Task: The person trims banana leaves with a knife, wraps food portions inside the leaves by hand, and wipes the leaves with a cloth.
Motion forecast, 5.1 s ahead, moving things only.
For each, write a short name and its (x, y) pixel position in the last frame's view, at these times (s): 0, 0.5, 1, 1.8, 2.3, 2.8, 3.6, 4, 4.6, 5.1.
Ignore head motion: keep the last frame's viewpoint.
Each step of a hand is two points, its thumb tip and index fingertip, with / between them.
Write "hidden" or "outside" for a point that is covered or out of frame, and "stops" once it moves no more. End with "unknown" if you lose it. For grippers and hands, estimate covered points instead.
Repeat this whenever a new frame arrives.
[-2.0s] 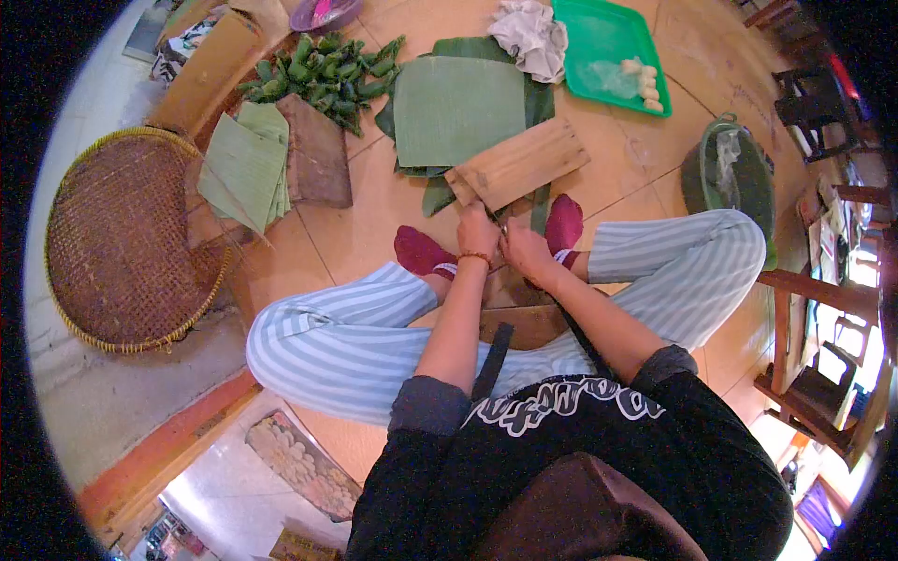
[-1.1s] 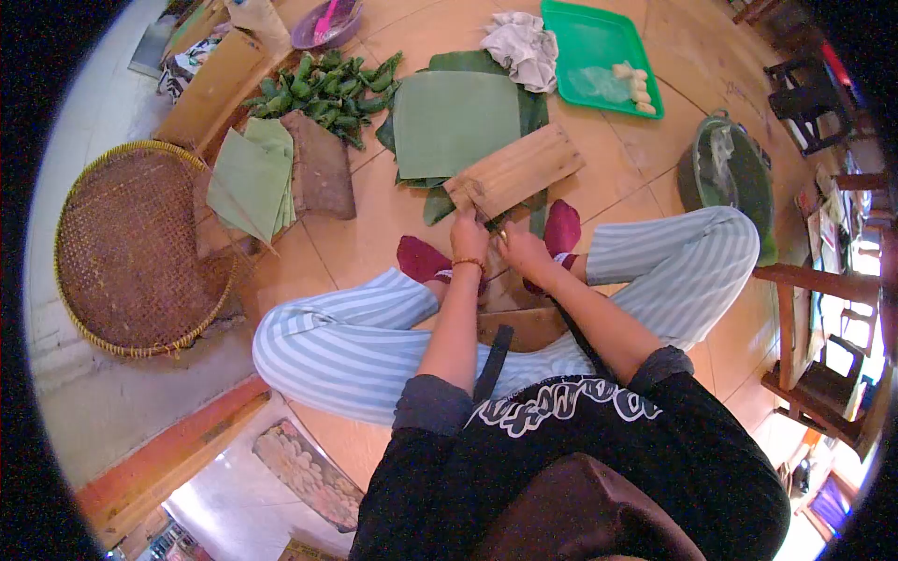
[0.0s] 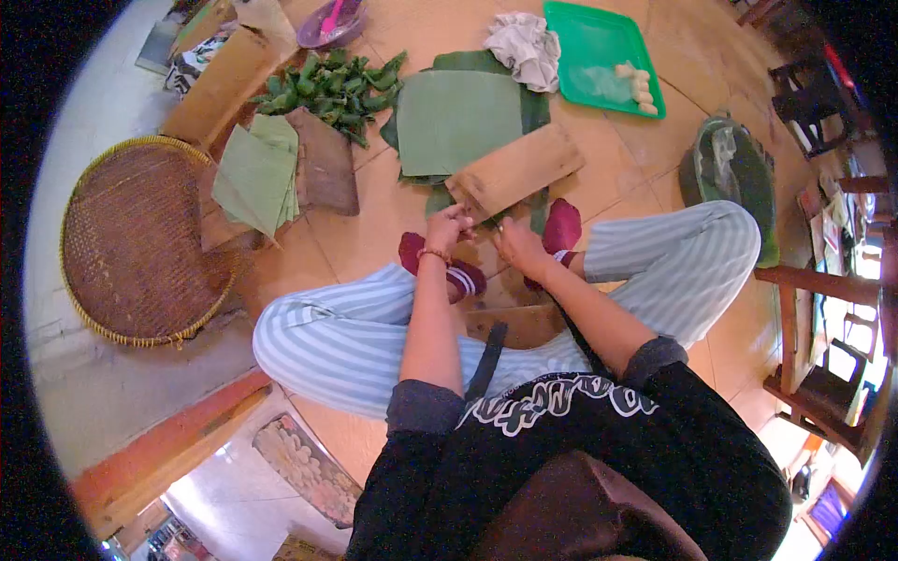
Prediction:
knife with wooden handle: (487, 213) (480, 193) (459, 179) (229, 187) (245, 192) stops
pale green banana leaf sheet: (459, 122) (459, 122) (459, 122) (459, 122) (459, 122) (459, 122) (463, 116) (458, 69) outside outside
long thin bamboo stick: (467, 215) (445, 203) (305, 169) (199, 220) hidden hidden hidden hidden hidden hidden
left hand: (470, 219)/(467, 203) (449, 210)/(447, 196) (312, 172)/(299, 162) (211, 219)/(208, 222) (218, 206)/(211, 202) (362, 130)/(362, 116) (419, 112)/(404, 113) (418, 69)/(413, 63) outside (189, 67)/(241, 6)
right hand: (495, 238)/(506, 227) (494, 228)/(507, 219) (464, 222)/(475, 210) (245, 215)/(249, 196) (326, 141)/(329, 123) (528, 132)/(532, 130) (554, 44)/(550, 33) (528, 52)/(537, 38) outside outside

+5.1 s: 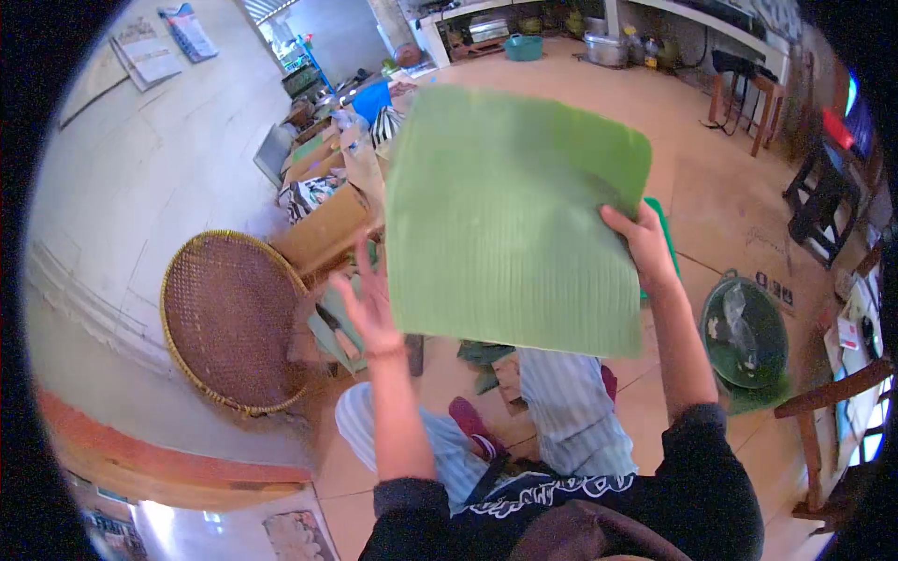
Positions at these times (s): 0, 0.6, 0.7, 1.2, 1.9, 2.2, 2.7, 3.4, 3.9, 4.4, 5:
knife with wooden handle: (336, 333) (336, 333) (336, 333) (336, 333) (336, 333) (329, 325) (315, 310) (485, 302) (513, 325) (511, 336) (514, 357)
pale green banana leaf sheet: (516, 224) (579, 293) (575, 319) (499, 341) (405, 339) (332, 383) (341, 373) (365, 322) (399, 308) stops
left hand: (341, 277)/(366, 236) (489, 329)/(488, 308) (492, 333)/(489, 312) (447, 325)/(466, 312) (371, 347)/(371, 336) (309, 397)/(307, 387) (318, 388)/(324, 375) (344, 334)/(351, 320) (372, 318)/(381, 304) (377, 322)/(387, 306) (377, 316)/(378, 308)
right hand: (603, 211)/(599, 199) (682, 275)/(638, 246) (647, 281)/(602, 256) (456, 335)/(450, 296) (409, 248)/(407, 242) (335, 340)/(337, 336) (321, 326)/(331, 317) (538, 356)/(529, 315) (543, 361)/(532, 325) (537, 366)/(527, 333) (547, 390)/(536, 353)

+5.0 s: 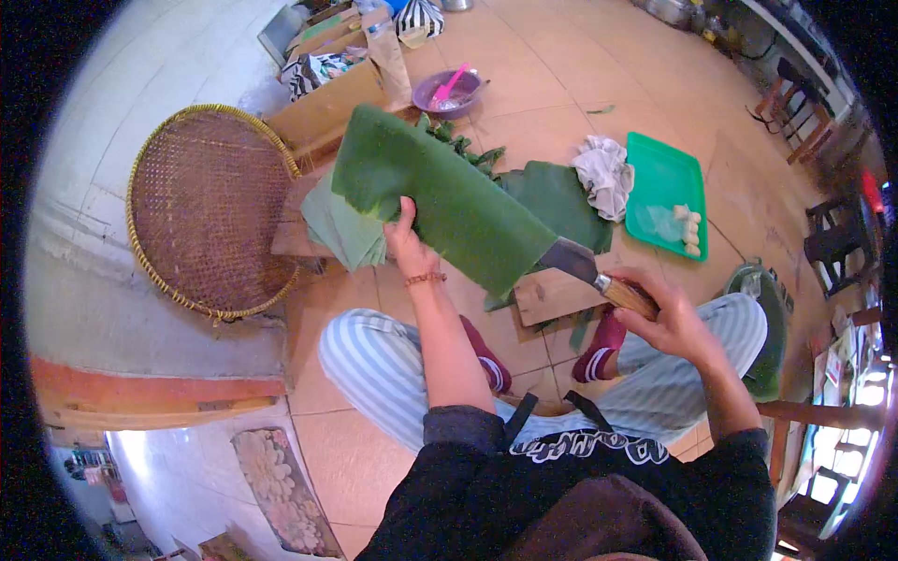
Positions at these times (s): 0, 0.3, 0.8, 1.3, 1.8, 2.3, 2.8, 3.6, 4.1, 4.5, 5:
knife with wooden handle: (589, 272) (599, 270) (596, 272) (593, 255) (593, 224) (606, 203) (603, 116) (353, 216) stops
pale green banana leaf sheet: (442, 196) (422, 200) (443, 193) (452, 186) (472, 185) (522, 184) (526, 202) (523, 199) (443, 153) (537, 146) (547, 215)
clear plastic sheet: (661, 223) (661, 223) (661, 223) (661, 223) (661, 223) (661, 223) (661, 223) (661, 223) (661, 223) (659, 224) (679, 202)
left hand: (406, 200)/(406, 191) (390, 201)/(388, 189) (403, 196)/(395, 181) (418, 190)/(416, 177) (447, 196)/(441, 179) (507, 199)/(498, 177) (514, 201)/(497, 185) (485, 195)/(496, 198) (451, 155)/(432, 165) (498, 159)/(501, 152) (481, 207)/(501, 209)
right hand: (622, 316)/(618, 273) (633, 321)/(629, 278) (621, 319)/(620, 277) (622, 307)/(622, 261) (619, 278)/(623, 238) (624, 248)/(630, 212) (633, 175)/(640, 155) (390, 208)/(395, 193) (669, 183)/(672, 183) (654, 229)/(661, 222) (678, 217)/(673, 207)

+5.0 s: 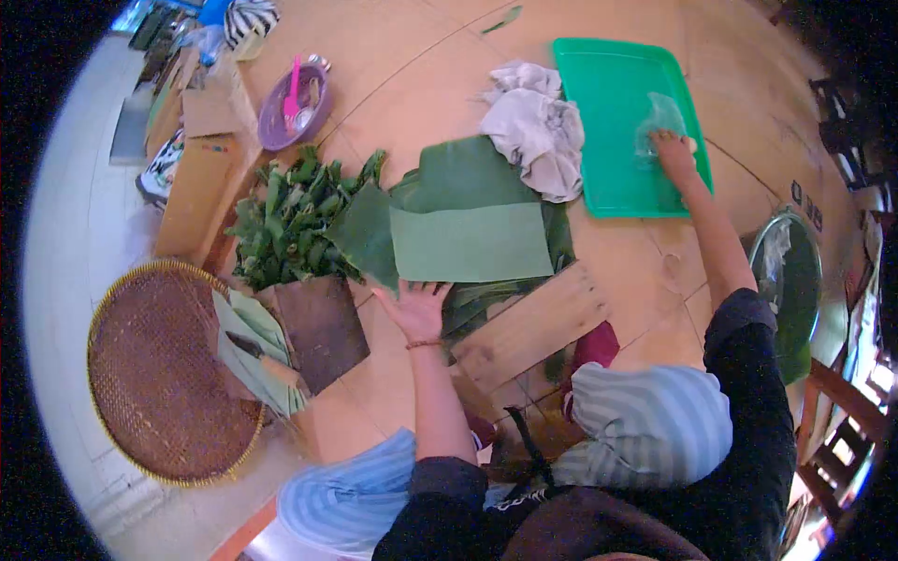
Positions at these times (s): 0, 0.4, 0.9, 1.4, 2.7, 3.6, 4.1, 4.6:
pale green banana leaf sheet: (470, 243) (479, 243) (492, 244) (487, 247) (448, 250) (348, 375) (330, 474) (333, 527)
pale dough portion: (659, 143) (652, 138) (456, 242) (444, 258) (419, 267) hidden hidden hidden
clear plastic sheet: (661, 126) (653, 121) (441, 230) (431, 249) (576, 144) (640, 199) stops
left hand: (377, 288)/(408, 261) (417, 234)/(429, 239) (430, 255)/(450, 248) (427, 265)/(439, 249) (403, 272)/(418, 250) (343, 376)/(362, 345) (324, 506)/(307, 459) outside/(320, 530)
right hand: (664, 149)/(653, 134) (645, 141)/(652, 131) (450, 252)/(460, 238) (447, 269)/(455, 251) (579, 166)/(585, 147) (402, 415)/(363, 392) (366, 480)/(348, 441) (385, 527)/(362, 522)

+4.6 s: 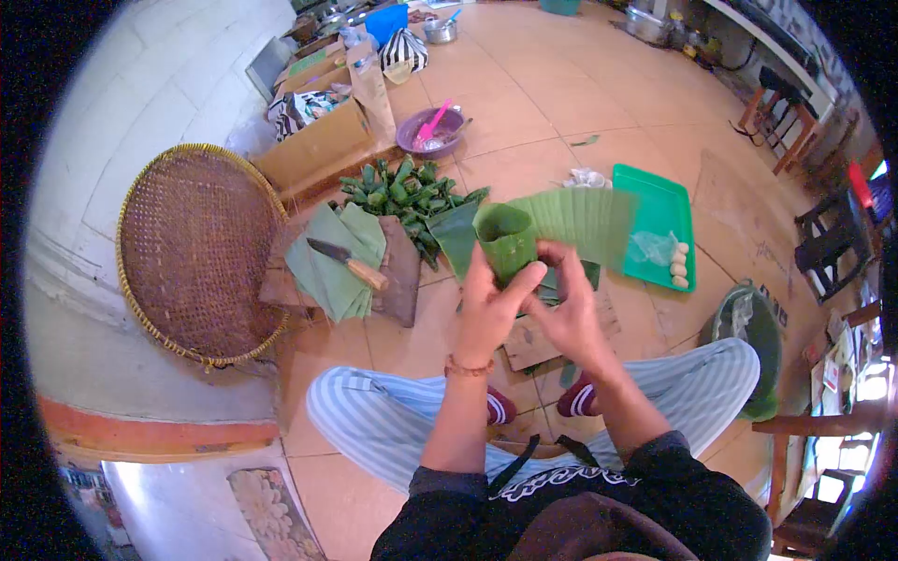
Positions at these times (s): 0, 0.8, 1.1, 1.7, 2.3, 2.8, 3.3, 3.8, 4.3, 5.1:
pale green banana leaf sheet: (514, 244) (534, 253) (498, 238) (526, 283) (515, 346) (520, 354) (543, 387) (546, 416) (551, 440) (549, 438)
left hand: (545, 270)/(517, 229) (543, 270)/(516, 231) (523, 255)/(504, 218) (543, 273)/(528, 253) (539, 344)/(530, 308) (542, 353)/(522, 320) (554, 380)/(538, 365) (543, 394)/(540, 391) (542, 429)/(542, 411) (536, 424)/(537, 408)
right hand: (523, 287)/(535, 247) (567, 300)/(569, 262) (524, 309)/(517, 273) (530, 334)/(547, 278) (518, 392)/(519, 364) (521, 400)/(524, 377) (557, 371)/(551, 369) (553, 397)/(552, 390) (558, 416)/(556, 413) (559, 421)/(552, 407)

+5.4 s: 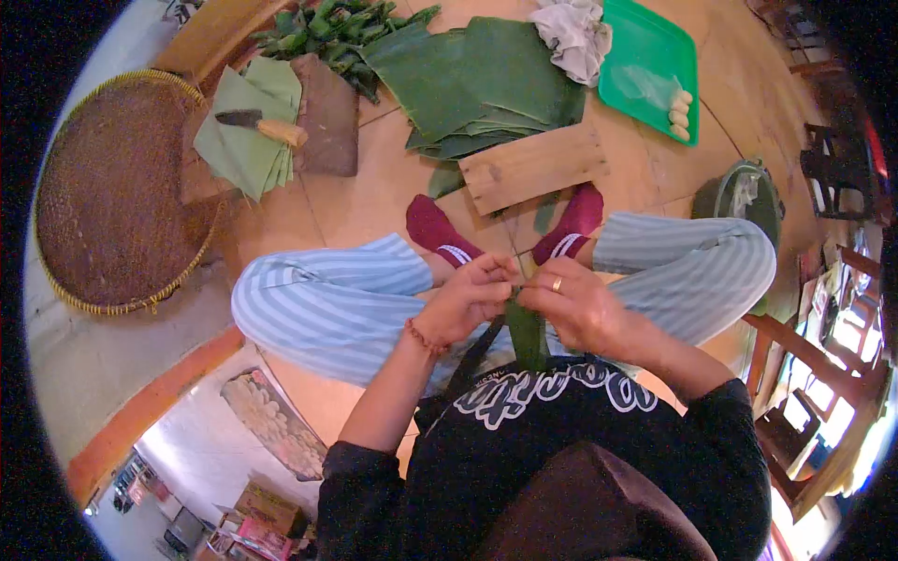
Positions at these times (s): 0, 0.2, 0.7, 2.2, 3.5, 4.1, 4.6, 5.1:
pale green banana leaf sheet: (526, 331) (525, 330) (510, 309) (499, 308) (520, 318) (516, 321) (514, 323) (503, 301)
small bamboo pin: hidden hidden (488, 173) (489, 266) (504, 278) (505, 284) (500, 286) (512, 260)
left hand: (509, 285)/(514, 268) (517, 292)/(524, 282) (490, 281)/(484, 275) (474, 273)/(476, 258) (494, 291)/(489, 281) (494, 286)/(492, 287) (494, 283)/(492, 289) (488, 283)/(481, 269)
right hand: (541, 308)/(526, 297) (537, 305)/(525, 295) (488, 179)/(494, 176) (495, 273)/(502, 265) (516, 285)/(517, 277) (518, 291)/(519, 283) (509, 295)/(512, 284) (530, 254)/(524, 245)

